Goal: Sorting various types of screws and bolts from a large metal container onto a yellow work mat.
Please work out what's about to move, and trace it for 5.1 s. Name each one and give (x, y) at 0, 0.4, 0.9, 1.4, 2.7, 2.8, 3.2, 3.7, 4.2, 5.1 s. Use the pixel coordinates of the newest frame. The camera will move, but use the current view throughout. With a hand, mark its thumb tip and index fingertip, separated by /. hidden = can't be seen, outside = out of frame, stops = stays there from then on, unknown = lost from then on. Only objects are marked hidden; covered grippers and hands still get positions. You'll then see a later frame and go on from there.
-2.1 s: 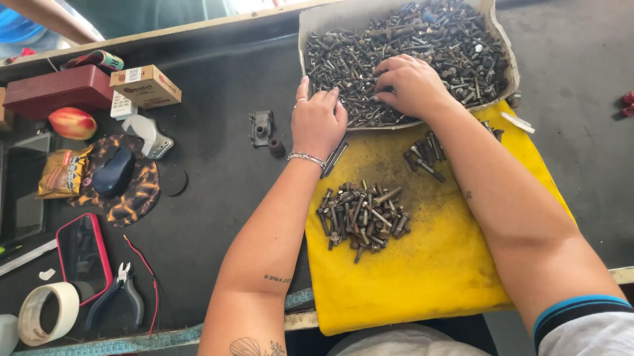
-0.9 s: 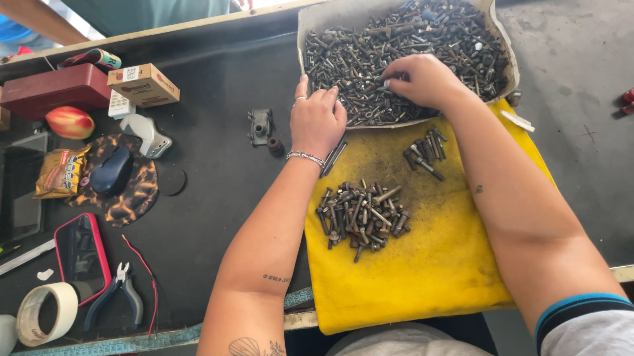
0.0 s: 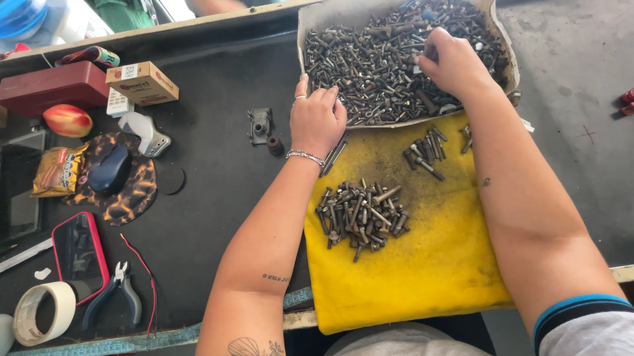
silver bolt: hidden hidden hidden (416, 37) (487, 134) (488, 131) (487, 125) (473, 136) (470, 138) (468, 142)
right hand: (421, 59)/(431, 58) (408, 71)/(414, 72) (401, 81)/(402, 77) (414, 43)/(413, 47) (496, 138)/(483, 116) (500, 135)/(487, 116) (492, 130)/(487, 116) (479, 128)/(478, 119) (478, 129)/(468, 122) (467, 135)/(460, 128)

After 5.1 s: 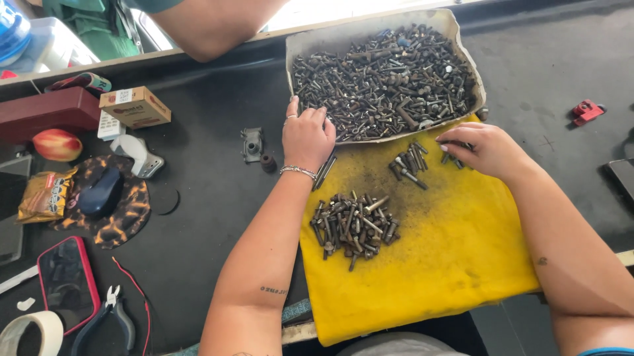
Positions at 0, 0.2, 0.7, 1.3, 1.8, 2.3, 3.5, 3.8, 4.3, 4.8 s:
right hand: (445, 149)/(438, 142) (446, 148)/(438, 142) (445, 146)/(440, 140) (398, 60)/(401, 60) (405, 62)/(407, 60) (394, 66)/(404, 57) (394, 68)/(394, 65) (392, 66)/(395, 58) (400, 67)/(387, 65) (399, 63)/(394, 60)

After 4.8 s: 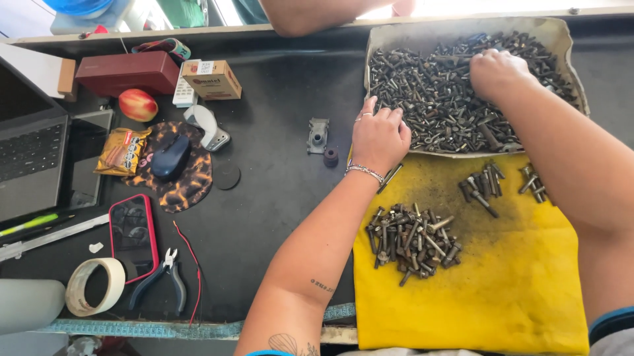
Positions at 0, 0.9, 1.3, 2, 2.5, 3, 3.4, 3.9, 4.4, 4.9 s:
silver hex-head bolt: hidden hidden hidden (514, 118) (624, 156) (586, 166) (585, 192) (584, 228) stops
short steel bolt: hidden hidden hidden (488, 116) (527, 131) (566, 146) (598, 158) (607, 146) (602, 148) (554, 214)
right hand: (487, 73)/(481, 68) (400, 48)/(412, 43) (400, 52)/(415, 54) (484, 123)/(489, 115) (578, 149)/(584, 143) (554, 165)/(553, 162) (577, 153)/(567, 150) outside/(587, 130) outside/(592, 118) (558, 221)/(543, 224)

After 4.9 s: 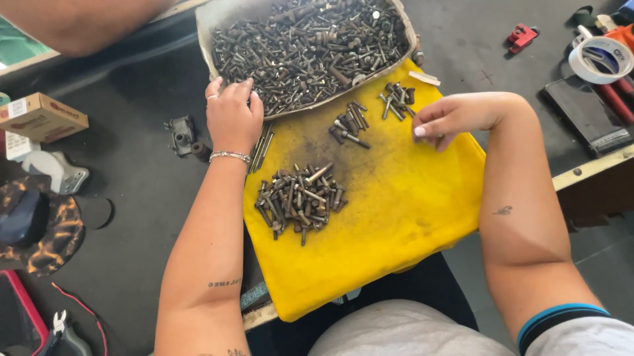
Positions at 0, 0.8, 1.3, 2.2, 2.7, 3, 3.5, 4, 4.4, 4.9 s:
short steel bolt: (414, 129) (362, 128) (338, 197) hidden hidden hidden hidden hidden hidden hidden
right hand: (417, 133)/(411, 141) (367, 140)/(346, 117) (344, 195)/(330, 193) (361, 135)/(357, 122) (356, 135)/(353, 124) (357, 133)/(354, 122) (352, 111)/(347, 96) (334, 41)/(332, 23) (312, 52)/(309, 30) (299, 15)/(300, 4)

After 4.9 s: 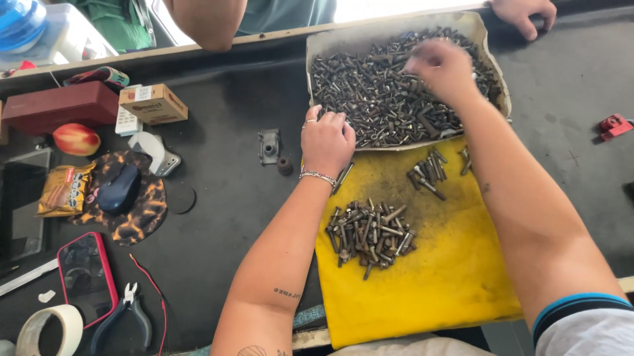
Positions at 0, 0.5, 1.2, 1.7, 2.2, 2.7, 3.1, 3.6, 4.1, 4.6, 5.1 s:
dark steel bolt: hidden hidden (417, 69) (454, 142) (453, 147) (393, 229) hidden hidden hidden hidden hidden
dark rusty bolt: hidden hidden hidden hidden hidden hidden (426, 181) (430, 202) (427, 206) (405, 220) (405, 215)
right hand: (408, 66)/(410, 56) (382, 92)/(380, 82) (413, 73)/(418, 78) (459, 139)/(452, 138) (457, 138)/(459, 143) (402, 224)/(392, 219) (438, 154)/(403, 178) (436, 218)/(409, 197) (430, 214)/(408, 203) (407, 230)/(392, 220) (409, 222)/(398, 210)

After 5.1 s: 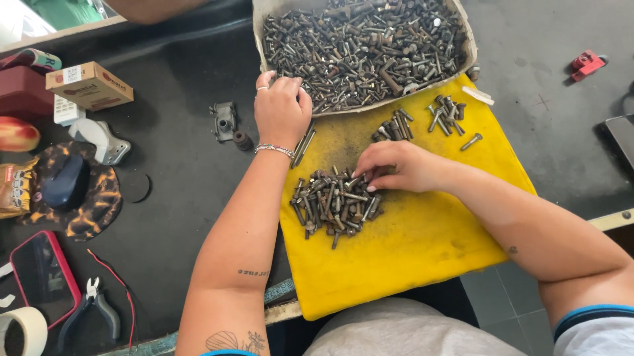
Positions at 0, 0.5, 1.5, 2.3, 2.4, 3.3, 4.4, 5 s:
shiny-headed bolt: hidden hidden hidden hidden hidden hidden (363, 179) (472, 61)
left hand: (300, 90)/(300, 79) (300, 89)/(301, 78) (287, 91)/(274, 61) (287, 38)/(289, 44) (280, 46)/(292, 51) (280, 45)/(295, 41) (366, 191)/(362, 169) (338, 178)/(346, 171)
right hand: (368, 186)/(355, 175) (368, 167)/(362, 159) (372, 158)/(359, 158) (369, 164)/(358, 161) (367, 165)/(358, 161) (368, 162)/(357, 156) (368, 176)/(362, 162) (478, 65)/(475, 57)

